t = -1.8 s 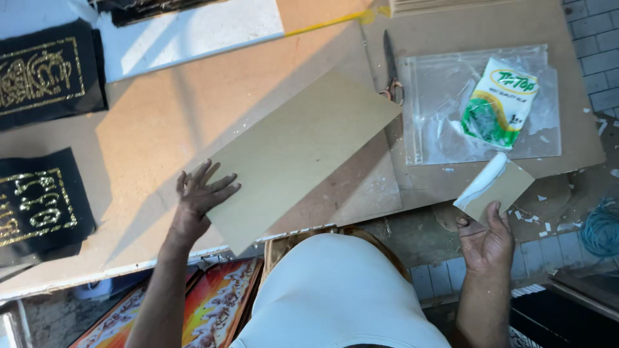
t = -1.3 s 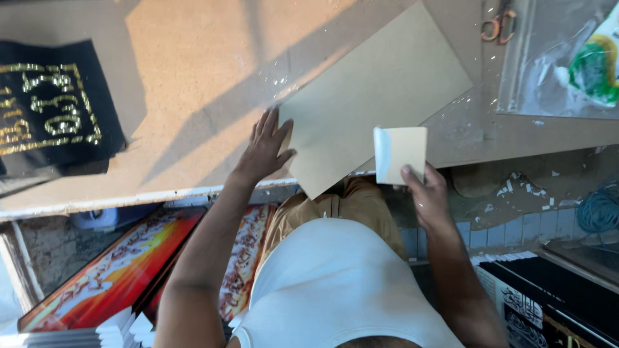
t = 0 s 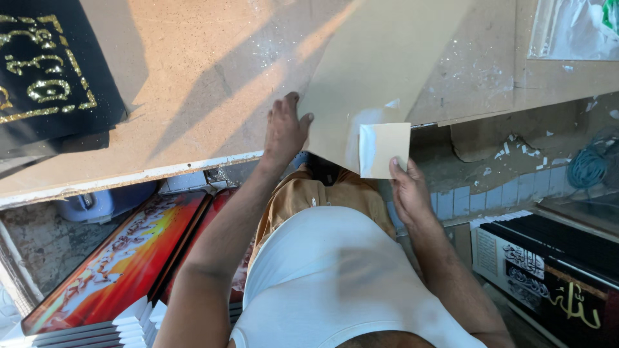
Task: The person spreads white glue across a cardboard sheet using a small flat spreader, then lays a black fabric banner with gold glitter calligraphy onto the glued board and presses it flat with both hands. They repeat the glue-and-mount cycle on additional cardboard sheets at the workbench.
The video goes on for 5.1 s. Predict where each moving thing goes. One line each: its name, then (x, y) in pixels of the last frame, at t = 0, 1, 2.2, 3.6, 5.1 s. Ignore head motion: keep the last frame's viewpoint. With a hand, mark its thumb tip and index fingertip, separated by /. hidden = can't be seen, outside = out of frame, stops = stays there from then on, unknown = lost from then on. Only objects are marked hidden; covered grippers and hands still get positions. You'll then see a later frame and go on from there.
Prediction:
large rectangular cardboard sheet: (382, 68) (344, 67) (390, 99) (407, 86) (399, 90)
small flat glue spreader card: (384, 150) (387, 143) (453, 159) (363, 135) (375, 152)
left hand: (313, 117)/(299, 100) (311, 112)/(303, 63) (348, 144)/(352, 127) (317, 133)/(301, 69) (305, 107)/(293, 92)
right hand: (398, 158)/(391, 150) (396, 159)/(388, 148) (460, 167)/(457, 159) (382, 152)/(377, 143) (390, 161)/(383, 151)

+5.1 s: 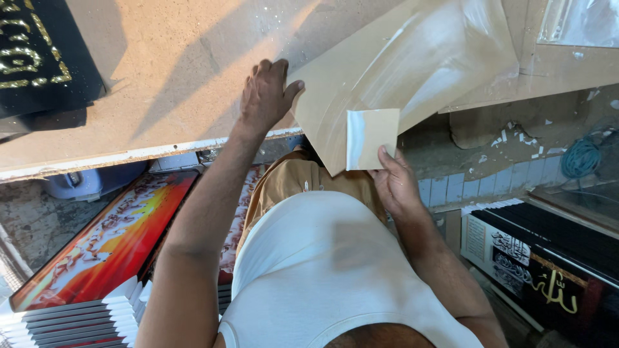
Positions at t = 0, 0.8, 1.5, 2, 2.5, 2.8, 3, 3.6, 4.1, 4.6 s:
large rectangular cardboard sheet: (401, 72) (365, 53) (360, 41) (376, 61) (390, 77) (345, 70) (343, 70) (342, 69) (339, 68) (313, 66)
small flat glue spreader card: (372, 138) (370, 134) (385, 57) (437, 140) (473, 133) (445, 81) (386, 123) (335, 129) (390, 108) (459, 97)
left hand: (299, 87)/(286, 70) (319, 98)/(314, 50) (307, 74)/(313, 50) (318, 120)/(337, 95) (302, 128)/(269, 63) (272, 146)/(243, 107) (269, 144)/(240, 107) (274, 143)/(242, 106) (275, 142)/(238, 107) (246, 125)/(202, 104)
right hand: (387, 149)/(380, 137) (376, 146)/(368, 135) (381, 86)/(379, 77) (437, 154)/(434, 146) (474, 144)/(471, 137) (442, 108)/(446, 93) (395, 144)/(389, 129) (358, 144)/(356, 139) (408, 123)/(402, 117) (472, 107)/(465, 99)

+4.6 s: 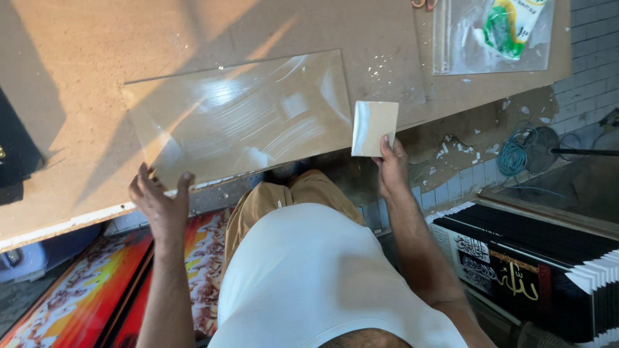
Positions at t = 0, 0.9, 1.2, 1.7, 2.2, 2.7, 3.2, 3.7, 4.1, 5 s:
small flat glue spreader card: (374, 129) hidden hidden hidden hidden hidden (432, 84) stops
black fabric banner with gold calligraphy: (12, 145) (12, 145) outside outside outside (104, 221) (255, 197) (254, 158) (244, 134) (238, 119)
left hand: (192, 177)/(145, 164) (53, 170)/(25, 164) (19, 162)/(18, 164) (35, 186)/(2, 198) (127, 208)/(89, 188) (53, 223)/(46, 212) (144, 221)/(136, 212) (106, 157)/(103, 152) (117, 105)/(113, 109) (103, 99)/(99, 95)
right hand: (390, 135)/(384, 128) (409, 113)/(390, 114) (388, 130)/(372, 129) (143, 143)/(147, 139) (105, 144)/(109, 141) (243, 204)/(239, 200) (374, 173)/(374, 169) (363, 109)/(361, 109) (339, 69)/(340, 68) (348, 60)/(349, 61)

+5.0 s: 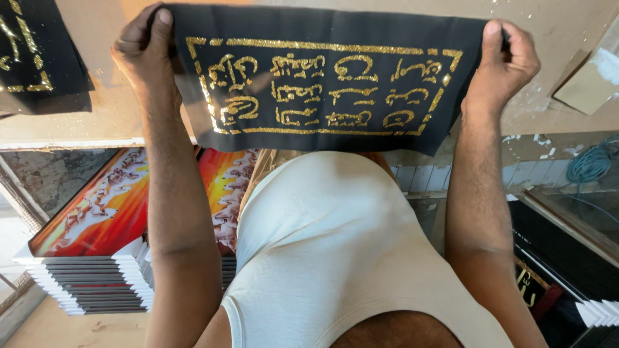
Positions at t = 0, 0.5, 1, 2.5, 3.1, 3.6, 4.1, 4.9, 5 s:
black fabric banner with gold calligraphy: (321, 87) (329, 85) (332, 85) (340, 57) (341, 47) (355, 68) (405, 80) stops
left hand: (166, 14)/(162, 6) (161, 26)/(151, 48) (162, 25)/(156, 32) (205, 36)/(195, 27) (139, 28)/(132, 12) (158, 47)/(151, 28) (161, 32)/(195, 23) (200, 45)/(194, 42) (200, 49)/(194, 44)
right hand: (491, 25)/(491, 26) (511, 29)/(514, 63) (521, 23)/(522, 53) (509, 38)/(513, 37) outside outside outside outside outside

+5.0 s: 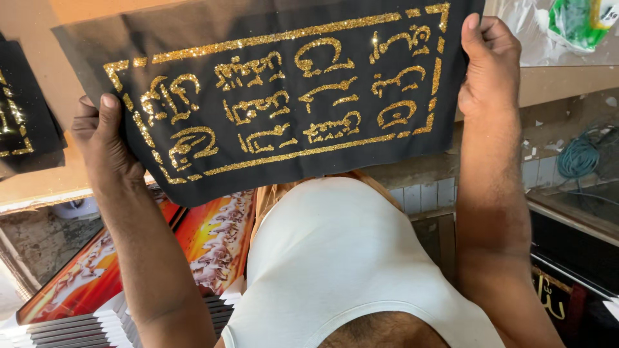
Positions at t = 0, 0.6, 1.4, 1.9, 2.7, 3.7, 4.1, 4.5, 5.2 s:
black fabric banner with gold calligraphy: (285, 97) (291, 99) (311, 89) (310, 95) (284, 75) (332, 7) (334, 8) (329, 24) (291, 83)
left hand: (107, 99)/(108, 98) (100, 97)/(115, 85) (122, 83)/(144, 74) (127, 86)/(153, 80) (63, 133)/(52, 98) (62, 184)/(124, 135) (151, 124)/(153, 111) (153, 133)/(154, 121) (191, 147)/(190, 143)
right hand: (473, 21)/(468, 33) (450, 34)/(434, 29) (442, 34)/(431, 34) (449, 33)/(435, 35) (521, 84)/(460, 41) (480, 77)/(470, 59) (479, 80)/(476, 59) (468, 91)/(467, 73) (395, 115)/(400, 106)

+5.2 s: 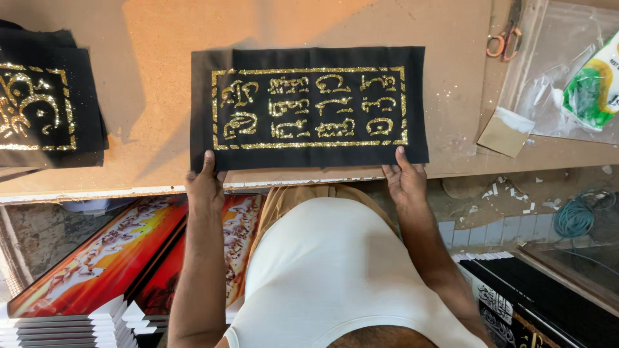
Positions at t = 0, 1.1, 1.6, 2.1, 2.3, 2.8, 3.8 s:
black fabric banner with gold calligraphy: (309, 106) (332, 132) (331, 139) (332, 130) (332, 128) (330, 130) (328, 123)
left hand: (208, 152)/(208, 148) (277, 124)/(234, 87) (271, 133)/(225, 94) (265, 121)/(220, 87) (269, 138)/(225, 106) (273, 152)/(226, 115) (271, 143)/(225, 107)
right hand: (401, 147)/(406, 140) (390, 120)/(432, 84) (393, 130)/(436, 92) (395, 120)/(438, 85) (391, 138)/(435, 107) (384, 162)/(425, 125) (395, 197)/(435, 161)

